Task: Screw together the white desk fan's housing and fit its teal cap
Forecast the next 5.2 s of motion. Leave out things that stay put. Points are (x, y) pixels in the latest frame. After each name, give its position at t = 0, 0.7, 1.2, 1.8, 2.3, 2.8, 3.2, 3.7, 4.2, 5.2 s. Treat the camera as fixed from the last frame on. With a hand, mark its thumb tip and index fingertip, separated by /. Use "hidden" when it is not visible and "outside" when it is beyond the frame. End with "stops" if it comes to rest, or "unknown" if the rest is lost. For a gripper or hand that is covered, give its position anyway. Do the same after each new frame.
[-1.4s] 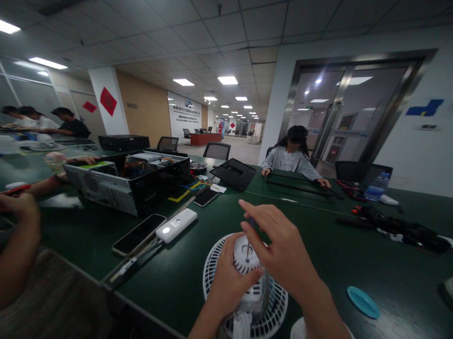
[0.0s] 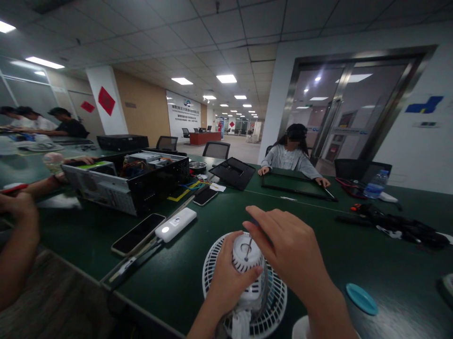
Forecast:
right hand: (249, 221)/(247, 213) (248, 222)/(239, 215) (244, 221)/(240, 209) (256, 224)/(239, 204) (244, 224)/(234, 209) (246, 223)/(243, 216) (240, 229)/(237, 223) (250, 232)/(241, 218) (253, 233)/(247, 223) (256, 216)/(245, 213)

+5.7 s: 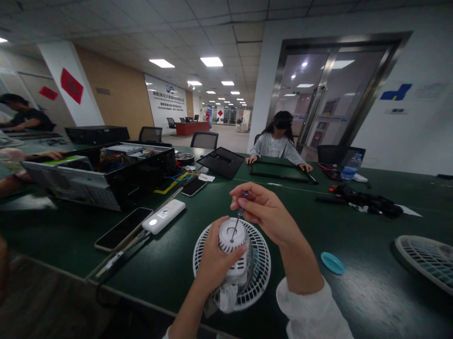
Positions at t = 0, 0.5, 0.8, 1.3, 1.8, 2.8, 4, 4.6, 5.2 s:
small purple-handled screwdriver: (240, 212) (243, 212) (244, 210) (235, 212) (229, 213) (232, 212) stops
right hand: (237, 200)/(232, 195) (242, 200)/(238, 196) (244, 200)/(238, 194) (233, 202)/(226, 192) (233, 207)/(219, 194) (225, 209)/(222, 193) (232, 202)/(223, 186) (232, 203)/(224, 192) (233, 204)/(222, 181)

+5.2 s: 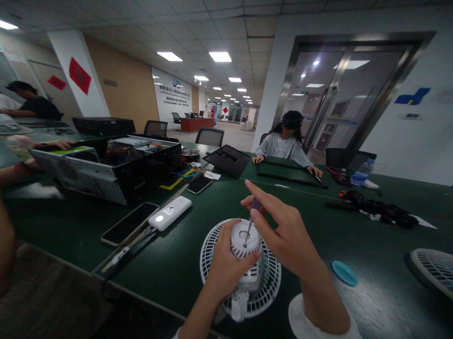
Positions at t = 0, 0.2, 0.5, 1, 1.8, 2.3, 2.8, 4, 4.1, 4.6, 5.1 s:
small purple-handled screwdriver: (252, 216) (253, 219) (253, 217) (248, 218) (249, 218) (253, 220) (253, 216) (257, 213) (257, 213) (261, 211) (266, 195)
right hand: (253, 208)/(241, 183) (249, 208)/(243, 189) (259, 207)/(242, 187) (251, 208)/(240, 196) (254, 208)/(241, 189) (248, 211)/(241, 195) (250, 208)/(242, 189) (252, 206)/(250, 192) (253, 204)/(252, 192) (257, 202)/(256, 189) (262, 190)/(265, 191)

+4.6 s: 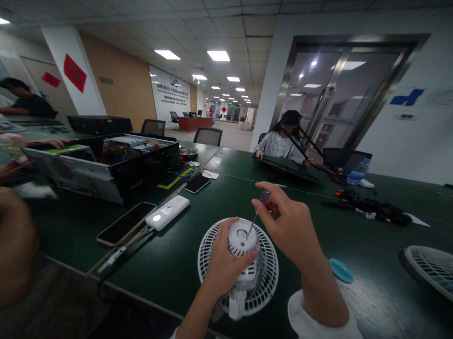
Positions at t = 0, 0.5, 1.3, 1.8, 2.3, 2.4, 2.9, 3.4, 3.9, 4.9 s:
small purple-handled screwdriver: (258, 209) (264, 193) (242, 210) stops
round teal fan cap: (341, 270) (341, 270) (335, 257) (318, 241) (235, 228) (234, 233) (240, 232) (237, 236) (236, 231) (239, 234)
left hand: (251, 250)/(238, 220) (252, 250)/(239, 221) (253, 249)/(239, 219) (252, 249)/(238, 219) (253, 249)/(235, 216) stops
right hand: (255, 201)/(254, 187) (260, 189)/(263, 190) (325, 248)/(321, 244) (320, 236)/(314, 241) (242, 223)/(236, 226) (243, 224)/(234, 227) (249, 230)/(238, 231) (243, 232)/(236, 234) (242, 231)/(234, 230) (242, 236)/(237, 235)

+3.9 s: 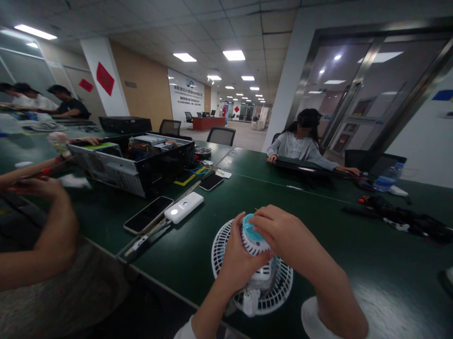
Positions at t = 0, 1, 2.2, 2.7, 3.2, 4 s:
right hand: (258, 230)/(249, 228) (258, 235)/(253, 234) (262, 237)/(255, 232) (253, 229)/(256, 229) (260, 238)/(251, 230) (252, 217)/(260, 224)

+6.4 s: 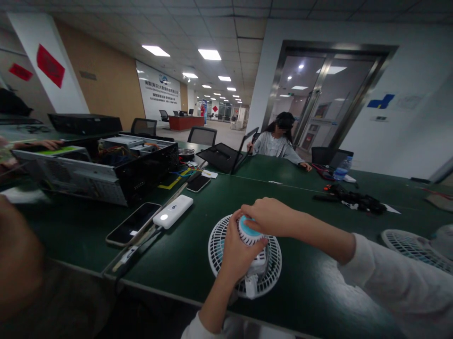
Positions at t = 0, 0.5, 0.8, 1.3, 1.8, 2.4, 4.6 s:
right hand: (248, 221)/(245, 216) (260, 228)/(248, 224) (257, 230)/(250, 223) (244, 216)/(254, 221) (254, 227)/(255, 226) (248, 218)/(252, 218) (260, 226)/(254, 224)

